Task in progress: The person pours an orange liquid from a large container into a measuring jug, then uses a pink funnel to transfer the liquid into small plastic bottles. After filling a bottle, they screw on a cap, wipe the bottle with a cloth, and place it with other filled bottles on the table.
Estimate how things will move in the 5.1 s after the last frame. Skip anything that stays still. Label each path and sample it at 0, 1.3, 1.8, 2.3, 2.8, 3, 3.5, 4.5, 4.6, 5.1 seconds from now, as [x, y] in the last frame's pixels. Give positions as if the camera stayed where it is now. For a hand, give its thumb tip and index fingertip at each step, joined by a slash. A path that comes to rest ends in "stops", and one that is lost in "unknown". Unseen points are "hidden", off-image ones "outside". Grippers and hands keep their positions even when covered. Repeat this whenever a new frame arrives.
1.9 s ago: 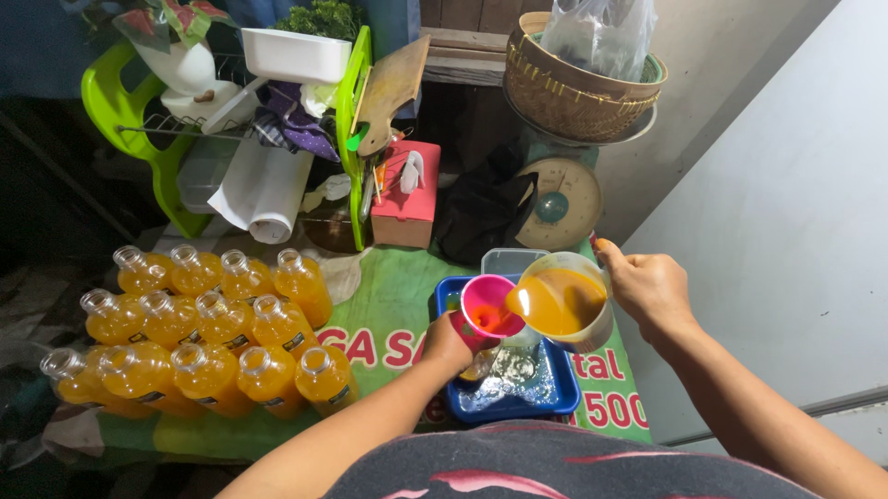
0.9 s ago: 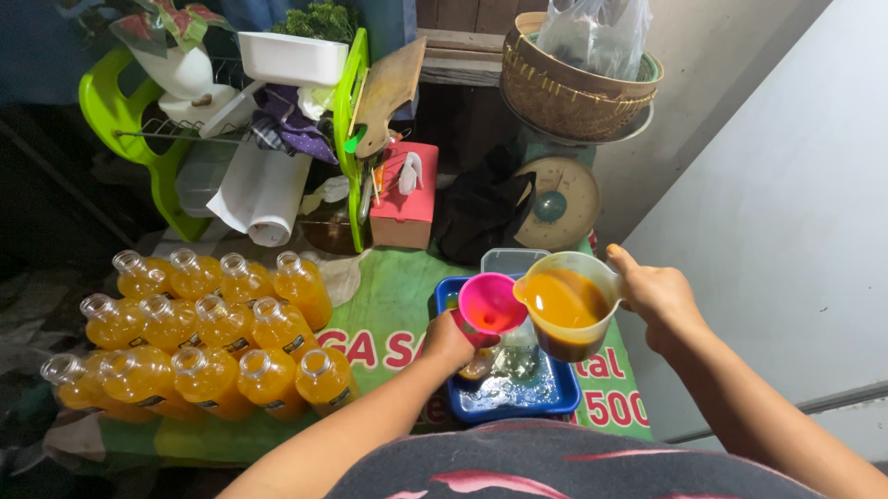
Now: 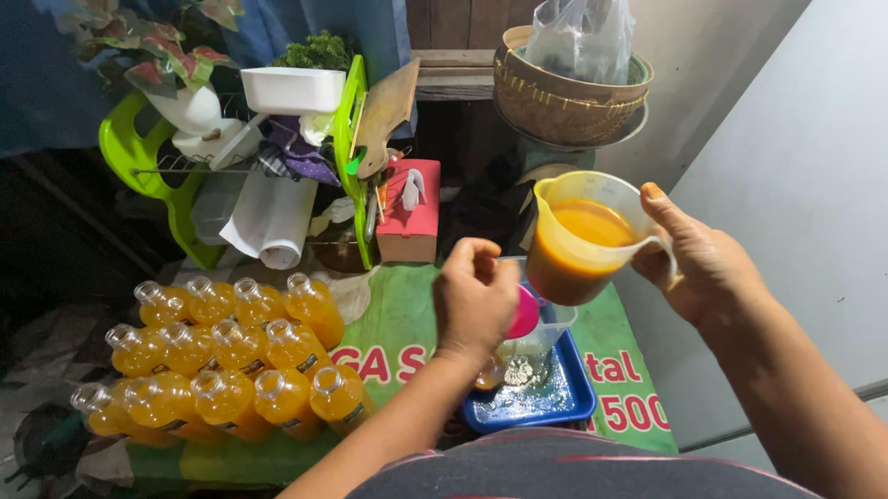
translucent measuring jug: [583, 237] [568, 201] [595, 170] [584, 178] [562, 197] [542, 201] [508, 214] [501, 224] [502, 225] [511, 248]
pink funnel: [522, 313] [522, 313] [522, 313] [522, 313] [522, 313] [522, 313] [522, 313] [543, 328] [554, 331] [576, 330]
small clear plastic bottle: [490, 371] [490, 371] [490, 371] [490, 371] [490, 371] [490, 371] [490, 371] [504, 374] [512, 378] [535, 378]
left hand: [508, 266]/[498, 260] [530, 143]/[534, 194] [536, 233]/[516, 210] [566, 174]/[547, 195] [554, 167]/[569, 185] [535, 180]/[545, 190] [500, 199]/[500, 207] [492, 209]/[487, 214] [492, 210]/[485, 215] [500, 236]/[494, 235]
right hand: [651, 186]/[635, 208] [666, 154]/[570, 199] [659, 148]/[606, 166] [637, 160]/[600, 165] [610, 196]/[576, 196] [611, 182]/[562, 210] [558, 301]/[564, 304] [508, 356]/[532, 337] [517, 358]/[541, 340] [539, 358]/[566, 338]

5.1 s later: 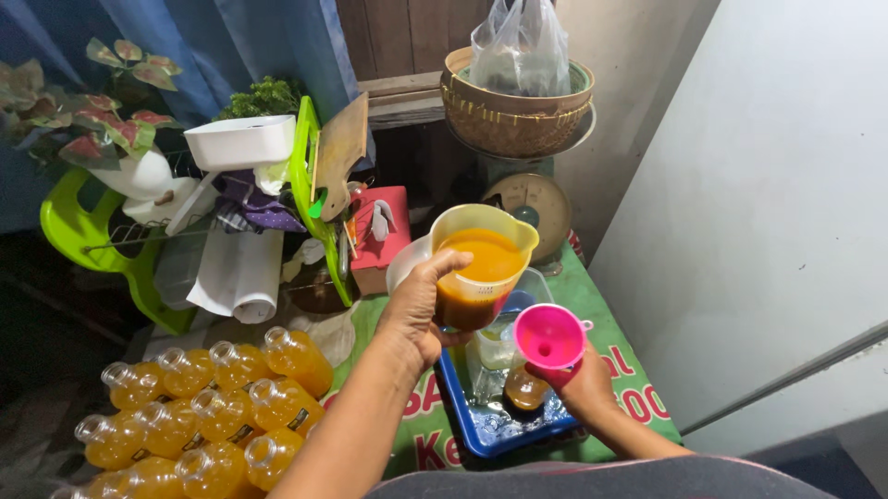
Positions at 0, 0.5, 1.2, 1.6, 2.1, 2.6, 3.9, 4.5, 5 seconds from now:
translucent measuring jug: [476, 265] [474, 278] [474, 285] [477, 285] [497, 284] [506, 286] [523, 282] [521, 276] [520, 275]
pink funnel: [549, 337] [548, 327] [540, 324] [547, 322] [554, 324] [558, 324] [566, 318] [570, 310] [571, 308]
left hand: [461, 257]/[458, 254] [462, 273]/[456, 270] [462, 280]/[454, 276] [470, 281]/[468, 275] [492, 281]/[488, 275] [504, 283]/[497, 272] [521, 276]/[515, 270] [511, 267]/[510, 262] [511, 268]/[511, 266]
right hand: [526, 365]/[549, 340] [587, 331]/[579, 315] [570, 316]/[567, 320] [579, 315]/[574, 320] [583, 315]/[576, 323] [586, 318]/[578, 324] stops

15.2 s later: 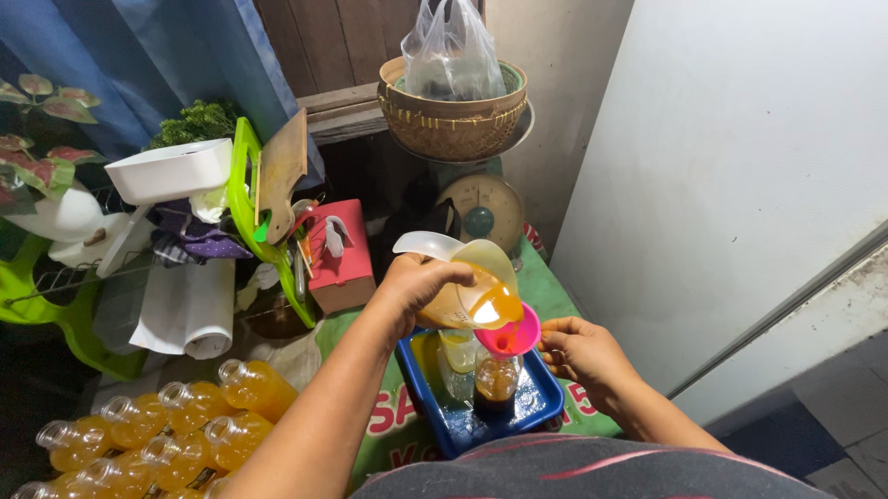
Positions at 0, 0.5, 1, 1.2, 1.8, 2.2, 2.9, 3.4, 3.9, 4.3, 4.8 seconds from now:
left hand: [469, 279]/[463, 270] [468, 278]/[461, 268] [468, 277]/[461, 269] [466, 278]/[457, 270] [467, 278]/[457, 270] [466, 279]/[456, 268] [469, 280]/[455, 271] [470, 281]/[453, 268] stops

